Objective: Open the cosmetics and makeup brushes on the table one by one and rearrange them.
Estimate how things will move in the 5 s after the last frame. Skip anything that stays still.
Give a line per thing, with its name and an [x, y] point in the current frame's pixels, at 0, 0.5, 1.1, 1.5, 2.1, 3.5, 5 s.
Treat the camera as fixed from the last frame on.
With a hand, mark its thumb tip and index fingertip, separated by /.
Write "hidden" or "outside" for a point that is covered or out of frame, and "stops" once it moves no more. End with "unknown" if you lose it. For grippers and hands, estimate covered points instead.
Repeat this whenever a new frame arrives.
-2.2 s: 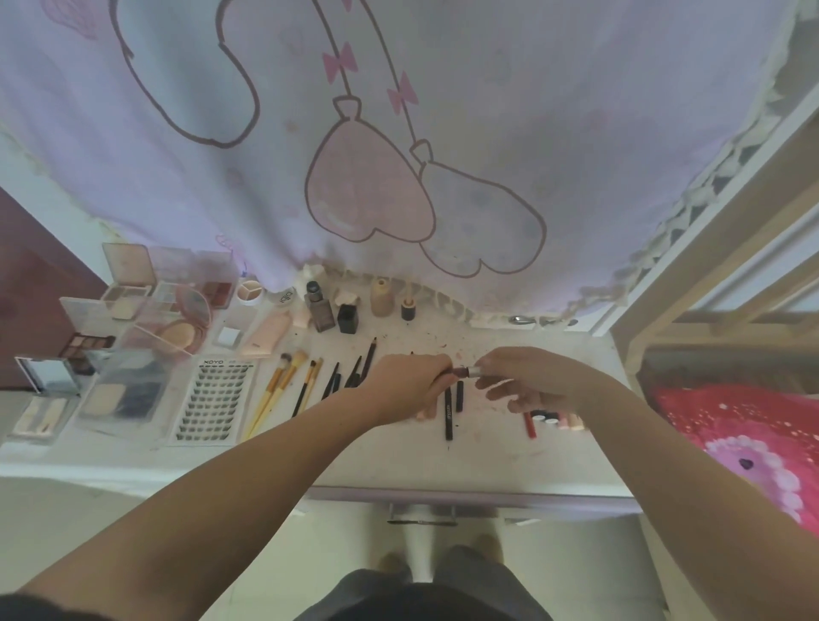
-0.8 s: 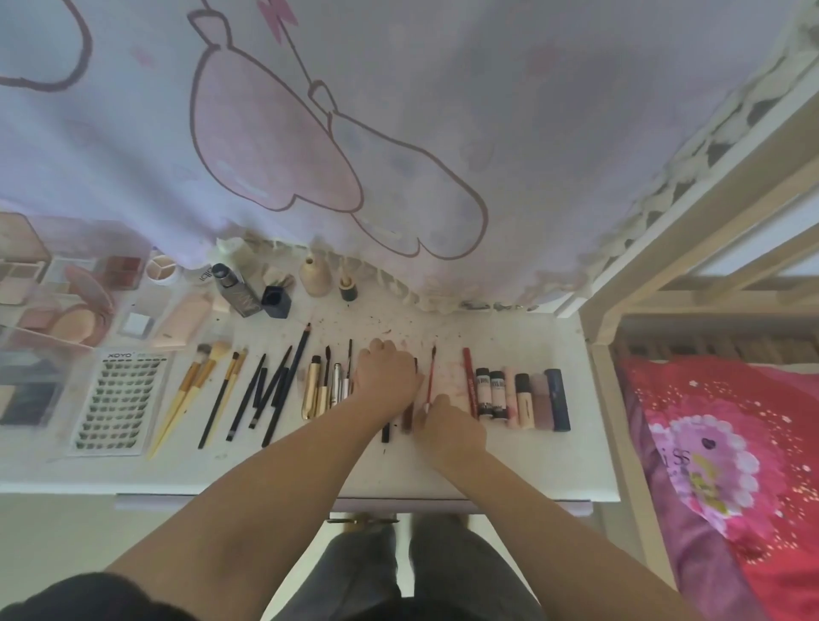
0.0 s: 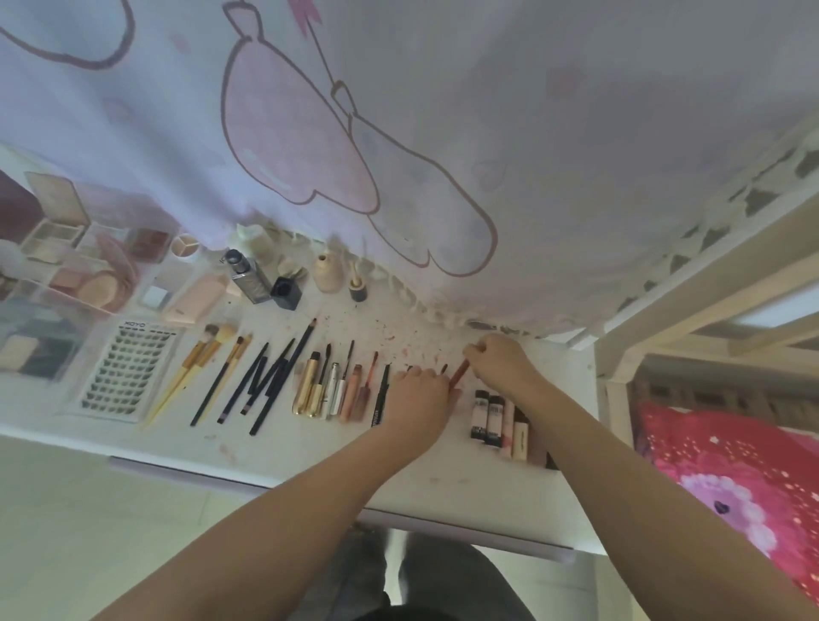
red lip liner pencil: [458, 374] [451, 386] [441, 394] [453, 385] [424, 372] [406, 434] [406, 434]
pink lip tint bottle with dark base: [479, 419] [479, 419] [479, 419] [479, 419] [471, 421] [433, 384] [457, 352]
dark lip tint applicator cap: hidden hidden hidden hidden hidden [473, 387] [485, 356]
left hand: [456, 383]/[436, 383] [444, 390]/[419, 410] [425, 401]/[423, 415] [444, 393]/[429, 391] [433, 387]/[425, 379] [456, 386]/[452, 373] [460, 349]/[458, 339]
right hand: [468, 345]/[470, 367] [457, 372]/[449, 392] [488, 389]/[469, 383] [470, 379]/[473, 394] [467, 366]/[465, 378] [462, 371]/[468, 392] [482, 361]/[480, 356]

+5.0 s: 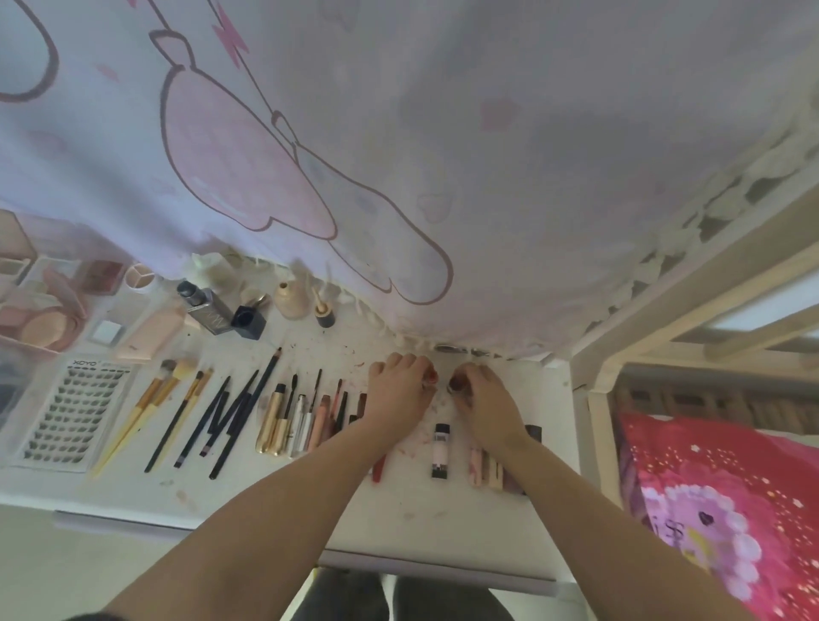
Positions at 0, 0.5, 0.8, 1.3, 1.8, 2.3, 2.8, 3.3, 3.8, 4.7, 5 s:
pink lip tint bottle with dark base: [440, 452] [440, 452] [431, 447] [417, 440] [420, 449] [403, 426] [415, 414] [419, 402] stops
dark lip tint applicator cap: hidden hidden hidden [431, 445] [439, 454] [477, 440] [476, 416] [450, 410] stops
pale pink lip gloss tube: [476, 466] [476, 466] [476, 466] [476, 466] [476, 466] [476, 466] [476, 466] hidden hidden [446, 470] [444, 476]
left hand: [433, 377]/[430, 366] [433, 415]/[417, 406] [424, 470]/[408, 451] [419, 437]/[415, 437] [425, 452]/[421, 442] [407, 433]/[402, 423] [423, 419]/[422, 410] [423, 400]/[420, 386] [470, 454]/[457, 447] [445, 478]/[432, 471] [435, 479]/[421, 481]
right hand: [456, 389]/[454, 383] [470, 397]/[470, 400] [422, 416]/[444, 425] [427, 425]/[425, 432] [440, 438]/[439, 452] [478, 442]/[469, 450] [466, 424]/[470, 416] [446, 416]/[450, 404] [475, 412]/[482, 414] [448, 452]/[444, 477] [443, 462]/[451, 481]

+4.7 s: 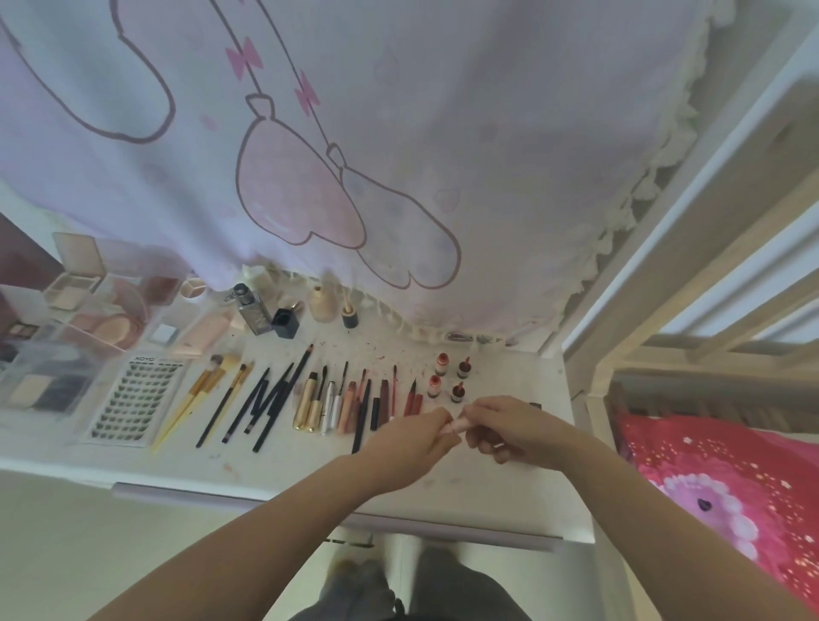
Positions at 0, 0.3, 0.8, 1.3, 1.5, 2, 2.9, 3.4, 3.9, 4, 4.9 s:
peach liquid lipstick bottle: [502, 441] [502, 441] [502, 441] [502, 441] [502, 441] [502, 441] [494, 426] [462, 449] [450, 479] [462, 478] [509, 377]
black lipstick applicator cap: hidden hidden hidden [501, 411] [501, 411] [501, 411] [513, 418] [483, 450] [474, 480] [487, 481] [541, 379]
left hand: [457, 431]/[445, 431] [449, 430]/[436, 438] [437, 419]/[437, 405] [431, 414]/[425, 401] [429, 417]/[425, 401] [480, 461]/[475, 450] [499, 426]/[486, 426] [469, 449]/[459, 452] [454, 475]/[448, 474] [465, 474]/[458, 481] [506, 377]/[501, 376]
right hand: [459, 408]/[457, 429] [456, 414]/[462, 427] [465, 411]/[464, 414] [448, 418]/[450, 418] [446, 423]/[446, 417] [504, 392]/[497, 391] [497, 396]/[514, 421] [477, 429]/[481, 451] [464, 447]/[464, 493] [475, 448]/[479, 494] [538, 388]/[533, 378]

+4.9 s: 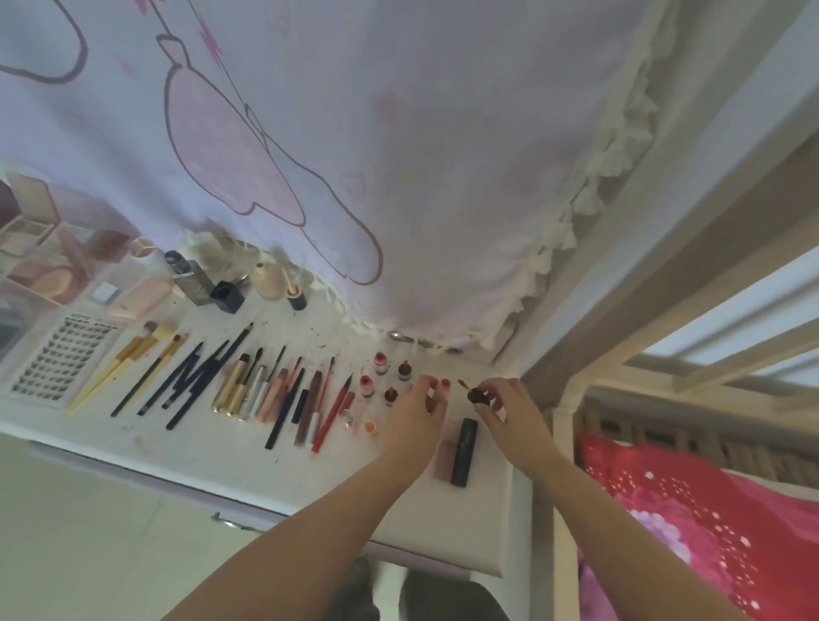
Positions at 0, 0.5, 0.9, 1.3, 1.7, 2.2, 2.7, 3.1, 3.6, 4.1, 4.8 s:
black lipstick applicator cap: [479, 396] [461, 382] stops
mauve lip gloss tube: [445, 456] [445, 456] [449, 441] [442, 431] [449, 438] [433, 467] [422, 484] [420, 491] [421, 448] [415, 432] [418, 430]
mauve lip gloss applicator cap: hidden hidden hidden hidden hidden hidden hidden [471, 480] [470, 417] [433, 415] [429, 416]
dark navy lipstick tube: [463, 452] [463, 452] [463, 452] [463, 452] [463, 452] [463, 452] [463, 452] [463, 452] [463, 452] [460, 463] [456, 476]
left hand: [442, 388]/[440, 385] [439, 382]/[435, 382] [452, 442]/[432, 440] [443, 438]/[425, 436] [442, 429]/[448, 412] [432, 453]/[441, 452] [433, 453]/[439, 484] [430, 455]/[435, 498] [429, 448]/[428, 435] [421, 431]/[415, 423] [445, 469]/[438, 465]
right hand: [478, 404]/[476, 391] [464, 391]/[463, 376] [456, 415]/[452, 408] [440, 412]/[445, 411] [448, 400]/[452, 440] [442, 440]/[445, 468] [446, 464]/[440, 457] [462, 477]/[466, 472] [462, 418]/[463, 417] [428, 420]/[430, 413] [452, 447]/[462, 440]

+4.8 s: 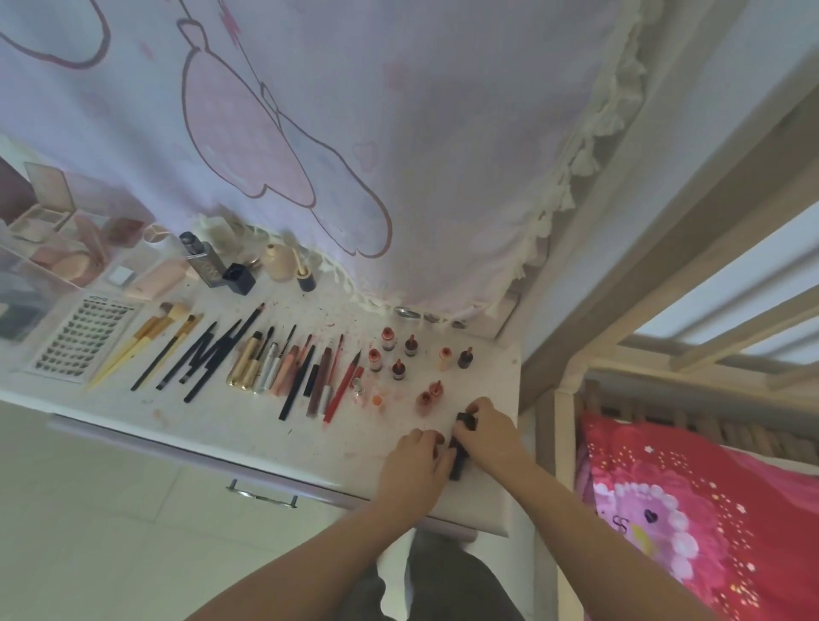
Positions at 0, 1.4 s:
dark navy lipstick tube: [461, 447] [452, 425]
left hand: [450, 439]/[444, 437] [463, 424]/[456, 408]
right hand: [457, 419]/[467, 413] [471, 398]/[474, 384]

